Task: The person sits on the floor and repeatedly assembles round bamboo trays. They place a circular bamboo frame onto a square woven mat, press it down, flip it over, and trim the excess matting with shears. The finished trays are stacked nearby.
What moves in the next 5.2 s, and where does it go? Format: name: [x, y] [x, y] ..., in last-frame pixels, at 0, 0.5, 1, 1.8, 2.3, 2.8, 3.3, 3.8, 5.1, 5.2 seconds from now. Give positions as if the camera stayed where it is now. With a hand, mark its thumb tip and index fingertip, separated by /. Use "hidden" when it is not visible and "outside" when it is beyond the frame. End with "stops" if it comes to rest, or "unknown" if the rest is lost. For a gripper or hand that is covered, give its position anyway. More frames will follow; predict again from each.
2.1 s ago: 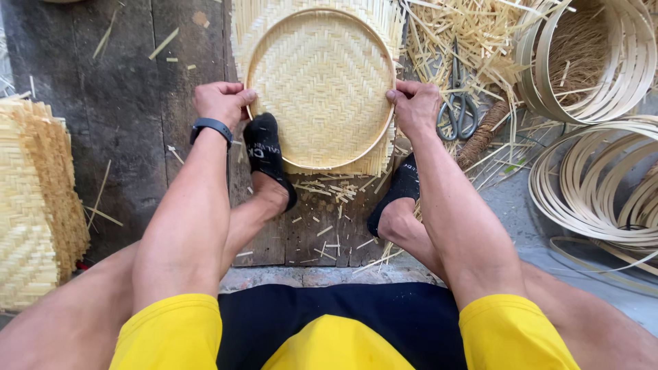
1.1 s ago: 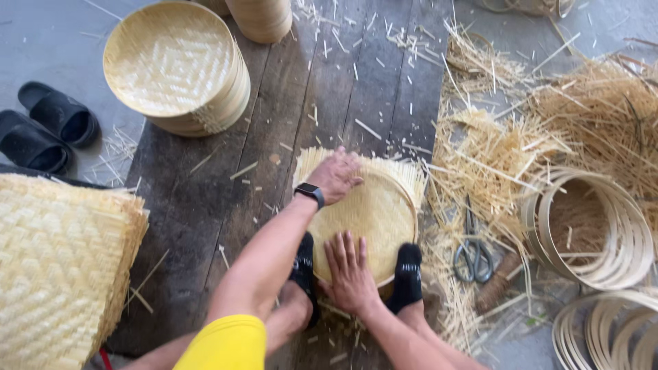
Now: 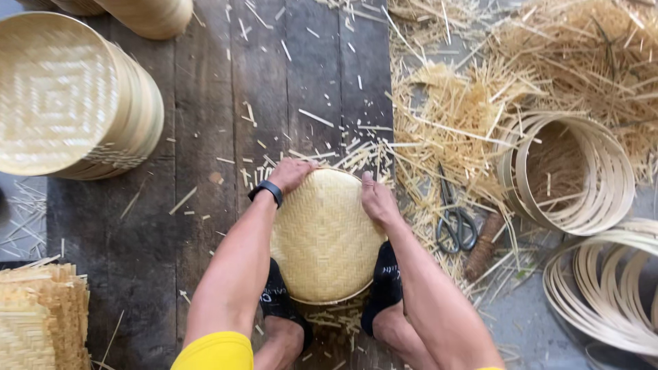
thin round bamboo hoop: [327, 236] [325, 237] [323, 232] [328, 247] [331, 211] [336, 234] [330, 228] [328, 234] stops
woven bamboo mat: [327, 234] [324, 235] [322, 229] [329, 245] [331, 211] [336, 231] [331, 226] [329, 232] [334, 237] [331, 238]
large metal shears: [451, 216] [451, 216] [451, 216] [451, 216] [451, 216] [451, 216] [448, 222] [402, 218] [397, 205] [409, 210]
left hand: [314, 164]/[313, 167] [279, 180]/[282, 191] [278, 179]/[276, 183] [237, 216]/[244, 225] [213, 215]/[244, 209] [294, 211]/[263, 203] [364, 221]/[318, 194] [367, 234]/[329, 202] [347, 276]/[363, 225] [352, 273]/[351, 223]
right hand: [365, 172]/[369, 191] [370, 174]/[369, 200] [293, 299]/[284, 272] [421, 251]/[419, 244] [440, 201]/[402, 202] [437, 228]/[439, 224] [437, 246]/[442, 239] [399, 226]/[418, 219] [400, 211]/[412, 204] [411, 215]/[418, 211]

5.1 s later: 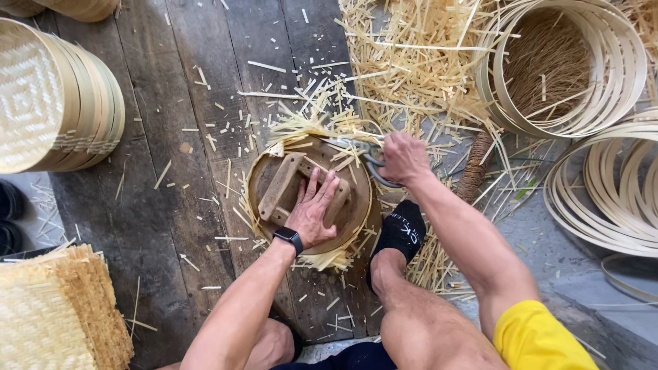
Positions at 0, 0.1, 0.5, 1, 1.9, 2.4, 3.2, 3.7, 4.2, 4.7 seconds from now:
thin round bamboo hoop: [311, 195] [308, 197] [309, 198] [305, 201] [303, 207] [303, 208] [301, 205] [298, 205] [300, 199] [304, 200]
woven bamboo mat: [311, 195] [308, 197] [309, 198] [305, 201] [301, 207] [301, 208] [301, 205] [298, 203] [301, 197] [305, 198]
round wooden mold with handles: [309, 195] [308, 196] [308, 198] [303, 201] [302, 207] [302, 208] [301, 205] [298, 205] [300, 199] [304, 200]
large metal shears: [366, 153] [381, 157] [367, 153] [374, 158] [367, 164] [360, 157] [374, 162] [374, 160] [388, 164] [381, 160]
left hand: [330, 232]/[338, 179] [334, 228]/[327, 179] [349, 199]/[310, 174] [343, 221]/[316, 177] [327, 239]/[322, 193] [337, 189]/[280, 175] [338, 228]/[317, 172] [332, 186]/[286, 188] [351, 205]/[313, 176] [347, 221]/[321, 183]
right hand: [383, 160]/[396, 150] [396, 162]/[404, 157] [389, 159]/[395, 151] [389, 161]/[399, 157] [379, 178]/[394, 153] [372, 172]/[385, 148] [382, 168]/[392, 157] [387, 174]/[397, 153] [383, 175]/[393, 157] [381, 173]/[392, 152]

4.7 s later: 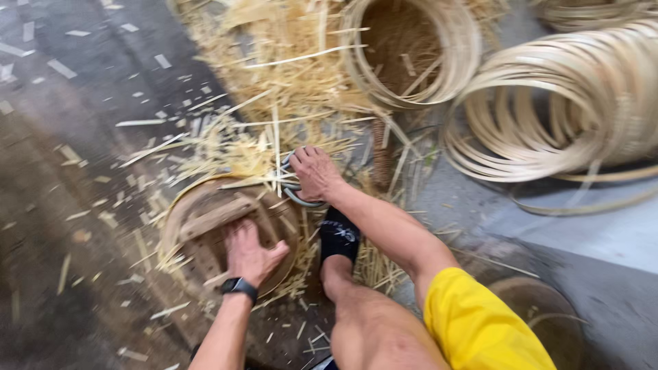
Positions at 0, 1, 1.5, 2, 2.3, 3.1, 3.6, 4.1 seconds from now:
thin round bamboo hoop: [232, 241] [234, 242] [230, 245] [227, 244] [229, 243] [231, 241] [232, 234] [230, 212]
round wooden mold with handles: [232, 241] [234, 241] [230, 245] [227, 245] [230, 243] [231, 242] [233, 236] [231, 213]
large metal shears: [285, 177] [272, 176] [273, 176] [322, 130] [332, 136] stops
left hand: [283, 243]/[245, 216] [269, 279]/[255, 230] [253, 294]/[255, 241] [244, 236]/[236, 251] [240, 180]/[234, 175] [177, 222]/[171, 223] [183, 270]/[191, 281] [246, 274]/[241, 274]
right hand: [300, 185]/[301, 162] [298, 181]/[294, 155] [287, 181]/[297, 160] [329, 153]/[344, 135] [299, 198]/[304, 194] [280, 221]/[288, 214] [282, 217]/[288, 210] [293, 207]/[297, 202]

